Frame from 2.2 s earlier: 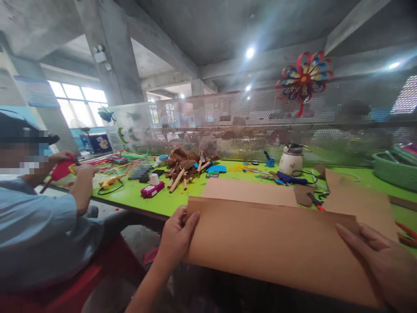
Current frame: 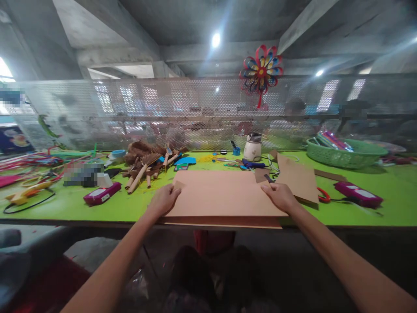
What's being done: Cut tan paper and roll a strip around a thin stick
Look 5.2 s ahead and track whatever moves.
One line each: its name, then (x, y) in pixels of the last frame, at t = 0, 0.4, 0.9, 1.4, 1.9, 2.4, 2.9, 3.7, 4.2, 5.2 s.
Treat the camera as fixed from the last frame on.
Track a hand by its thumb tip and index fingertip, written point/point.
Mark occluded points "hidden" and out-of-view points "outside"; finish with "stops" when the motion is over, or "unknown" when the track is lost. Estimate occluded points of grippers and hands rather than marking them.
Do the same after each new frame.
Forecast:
left hand: (180, 189)/(175, 197) (184, 190)/(179, 194) (183, 192)/(176, 197) (185, 189)/(182, 178) (216, 198)/(214, 197) (221, 201)/(216, 201) (218, 204)/(221, 199) (219, 203)/(223, 196) (219, 203)/(222, 196) (226, 240)/(226, 219)
right hand: (262, 185)/(263, 194) (260, 190)/(263, 197) (258, 191)/(261, 197) (258, 191)/(263, 198) (259, 191)/(264, 198) (258, 192)/(264, 196) (236, 213)/(233, 205) (223, 239)/(220, 216) (222, 239)/(219, 219) (234, 236)/(225, 216)

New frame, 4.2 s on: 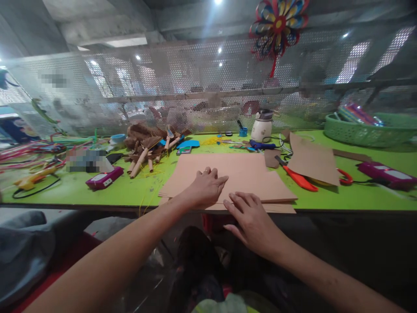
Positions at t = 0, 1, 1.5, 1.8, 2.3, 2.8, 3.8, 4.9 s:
folded tan paper sheet: (231, 187) (224, 183) (222, 183) (222, 184) (220, 186) (221, 183) (227, 188) (226, 189)
left hand: (224, 187)/(227, 179) (232, 224)/(231, 203) (226, 216)/(231, 202) (226, 213)/(230, 200) (223, 211)/(230, 199) (221, 213)/(230, 200) (214, 230)/(216, 205) (208, 241)/(206, 207)
right hand: (227, 223)/(224, 203) (240, 220)/(230, 200) (243, 219)/(234, 200) (263, 218)/(253, 200) (295, 220)/(284, 200) (305, 219)/(299, 200) (238, 220)/(229, 206) (237, 222)/(218, 206)

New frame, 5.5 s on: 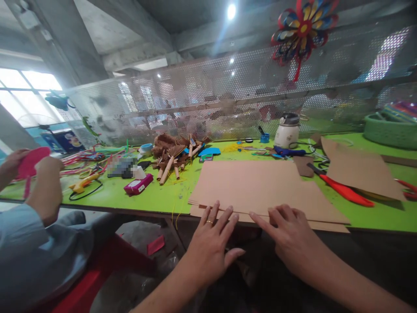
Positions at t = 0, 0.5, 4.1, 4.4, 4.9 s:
folded tan paper sheet: (259, 197) (264, 197) (240, 201) (243, 203) (248, 205)
left hand: (241, 251)/(239, 217) (200, 203)/(201, 198) unknown
right hand: (277, 235)/(252, 216) (279, 237)/(252, 215) (225, 181)/(226, 186) (224, 178)/(226, 183) (224, 178)/(226, 180)

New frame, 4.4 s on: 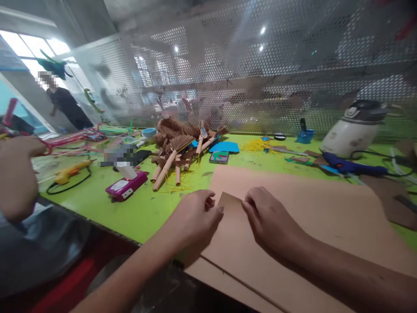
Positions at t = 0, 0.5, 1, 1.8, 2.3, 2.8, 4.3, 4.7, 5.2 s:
folded tan paper sheet: (280, 265) (289, 272) (315, 298) outside outside outside outside outside outside
left hand: (219, 208)/(216, 204) (233, 207)/(224, 196) (243, 222)/(235, 222) (243, 244)/(226, 251) (249, 289)/(236, 273) outside outside outside outside
right hand: (247, 203)/(250, 211) (248, 204)/(251, 209) (261, 220)/(242, 190) (244, 242)/(243, 249) (242, 268)/(273, 285) (252, 253)/(270, 263) (256, 246)/(282, 262) (255, 240)/(286, 258) (259, 233)/(282, 253)

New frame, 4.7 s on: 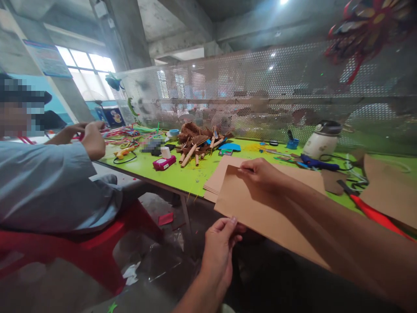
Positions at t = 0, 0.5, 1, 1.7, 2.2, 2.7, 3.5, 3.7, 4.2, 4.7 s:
folded tan paper sheet: (280, 216) (282, 216) (281, 201) (289, 194) (284, 189) (275, 189) (264, 191) (272, 185) (263, 188) (263, 188)
orange-handled scissors: (370, 211) (370, 211) (370, 211) (370, 211) (370, 211) (370, 211) (370, 211) (370, 211) (369, 195) (411, 210)
left hand: (237, 217)/(238, 224) (249, 219)/(254, 228) (249, 203)/(256, 222) (235, 198)/(237, 201) (237, 203)/(239, 200) (238, 200)/(238, 197) (231, 196)/(228, 194) (257, 196)/(252, 195) (301, 205)/(301, 194) (301, 204)/(298, 194)
right hand: (238, 171)/(250, 179) (241, 170)/(250, 178) (237, 163)/(241, 170) (238, 187)/(237, 185) (234, 213)/(241, 201) (293, 227)/(295, 211) (347, 232)/(341, 222) (370, 212)/(364, 214) (374, 208)/(369, 194) outside

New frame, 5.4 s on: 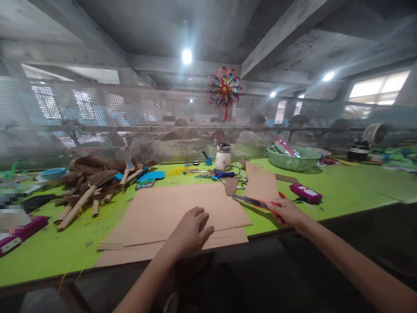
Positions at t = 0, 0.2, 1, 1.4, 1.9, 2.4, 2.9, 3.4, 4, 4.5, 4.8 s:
orange-handled scissors: (262, 204) (265, 202) (268, 208) (266, 206) (267, 205) (267, 206) (267, 205) (272, 205) (288, 239) (281, 249) (278, 248)
left hand: (212, 227)/(210, 221) (212, 227)/(211, 221) (217, 221)/(211, 223) (226, 209)/(225, 202) (224, 206)/(226, 204) (223, 205)/(224, 206) (225, 208)/(226, 204) (221, 200)/(223, 200) (225, 202)/(228, 201) (232, 219)/(230, 226) (228, 228)/(234, 223)
right hand: (266, 205)/(271, 210) (267, 204)/(271, 210) (275, 213)/(270, 212) (277, 214)/(271, 212) (277, 213)/(272, 209) (277, 217)/(272, 213) (279, 213)/(273, 213) (273, 204)/(269, 209) (294, 237)/(282, 236) (287, 261)/(269, 239) (283, 258)/(267, 239)

